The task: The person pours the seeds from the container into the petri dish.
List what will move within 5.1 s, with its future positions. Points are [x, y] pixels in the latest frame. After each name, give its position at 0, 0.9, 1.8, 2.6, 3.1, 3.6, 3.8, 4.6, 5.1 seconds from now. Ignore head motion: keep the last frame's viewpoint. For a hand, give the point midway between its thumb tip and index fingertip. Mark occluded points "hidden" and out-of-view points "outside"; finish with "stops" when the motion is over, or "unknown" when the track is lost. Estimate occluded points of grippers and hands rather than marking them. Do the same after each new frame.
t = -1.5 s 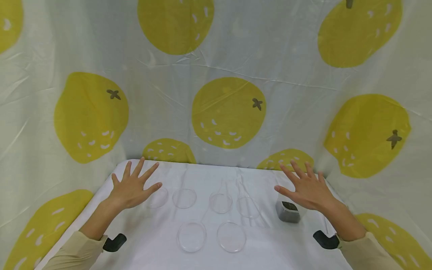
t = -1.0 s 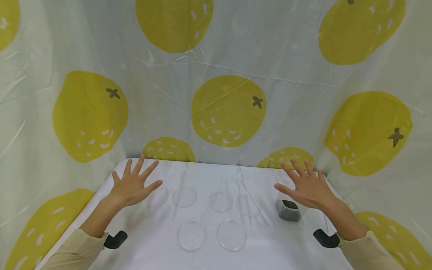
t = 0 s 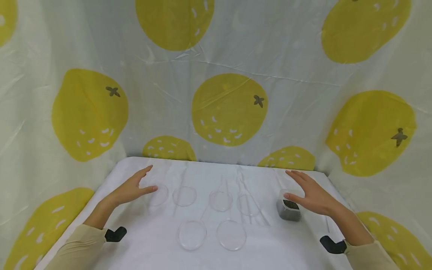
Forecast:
clear plastic seed container: [290, 206] [290, 206] [291, 203] [282, 191] [270, 184] [254, 177] [249, 174] [221, 167] [206, 167]
left hand: [158, 178] [154, 193] stops
right hand: [291, 185] [301, 199] [299, 204] [290, 190] [277, 181] [260, 175] [255, 171] [228, 165] [211, 167]

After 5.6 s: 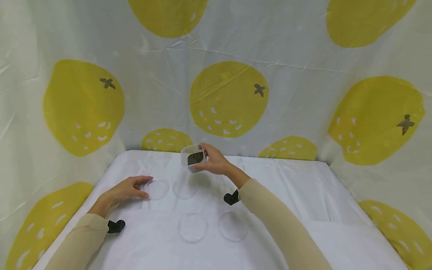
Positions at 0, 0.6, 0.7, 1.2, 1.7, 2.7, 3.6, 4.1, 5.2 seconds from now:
clear plastic seed container: [194, 158] [177, 164] [175, 164] [169, 167] [168, 168] [165, 172] [162, 173] [162, 173] [160, 176]
right hand: [198, 159] [181, 164] [179, 165] [174, 167] [174, 168] [170, 170] [167, 173] stops

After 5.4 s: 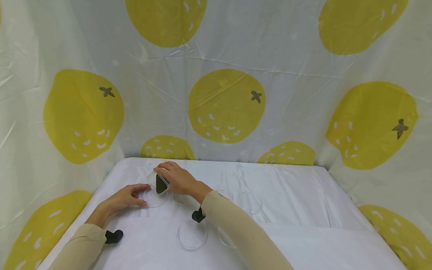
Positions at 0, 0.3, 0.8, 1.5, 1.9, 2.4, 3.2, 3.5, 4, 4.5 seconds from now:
clear plastic seed container: [158, 182] [158, 183] [158, 183] [159, 180] [161, 178] [164, 172] [169, 166] [175, 161] [197, 155] [206, 158]
right hand: [164, 181] [164, 181] [163, 181] [166, 178] [168, 176] [170, 170] [175, 163] [181, 158] [202, 152] [212, 154]

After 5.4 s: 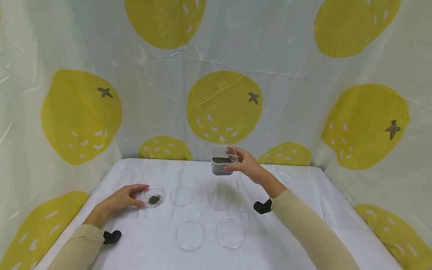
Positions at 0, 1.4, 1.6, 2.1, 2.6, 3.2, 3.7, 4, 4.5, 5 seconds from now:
clear plastic seed container: [224, 161] [261, 168] [270, 169] [288, 180] [298, 195] stops
right hand: [230, 158] [268, 165] [278, 168] [296, 178] [306, 192] [308, 196] [310, 190] [311, 182] [303, 168] [283, 161]

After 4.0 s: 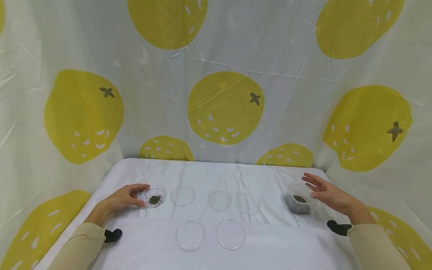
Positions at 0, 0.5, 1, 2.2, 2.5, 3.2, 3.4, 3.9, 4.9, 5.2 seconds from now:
right hand: [312, 184] [305, 169] [284, 162] [227, 164] [217, 167] [201, 177] [200, 177] [195, 183] [191, 196] [190, 196]

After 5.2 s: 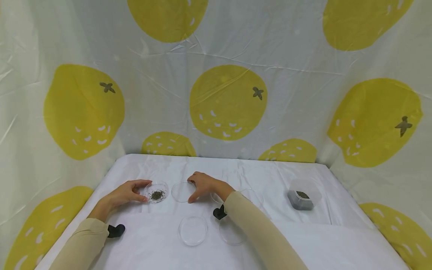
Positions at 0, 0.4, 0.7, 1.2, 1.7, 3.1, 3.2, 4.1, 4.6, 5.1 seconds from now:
clear petri dish lid: [183, 192] [180, 192] [180, 192] [179, 190] [176, 189] [161, 186] [160, 186] [157, 190] stops
right hand: [192, 192] [189, 193] [189, 192] [185, 187] [179, 184] [166, 185] [165, 185] [160, 189] stops

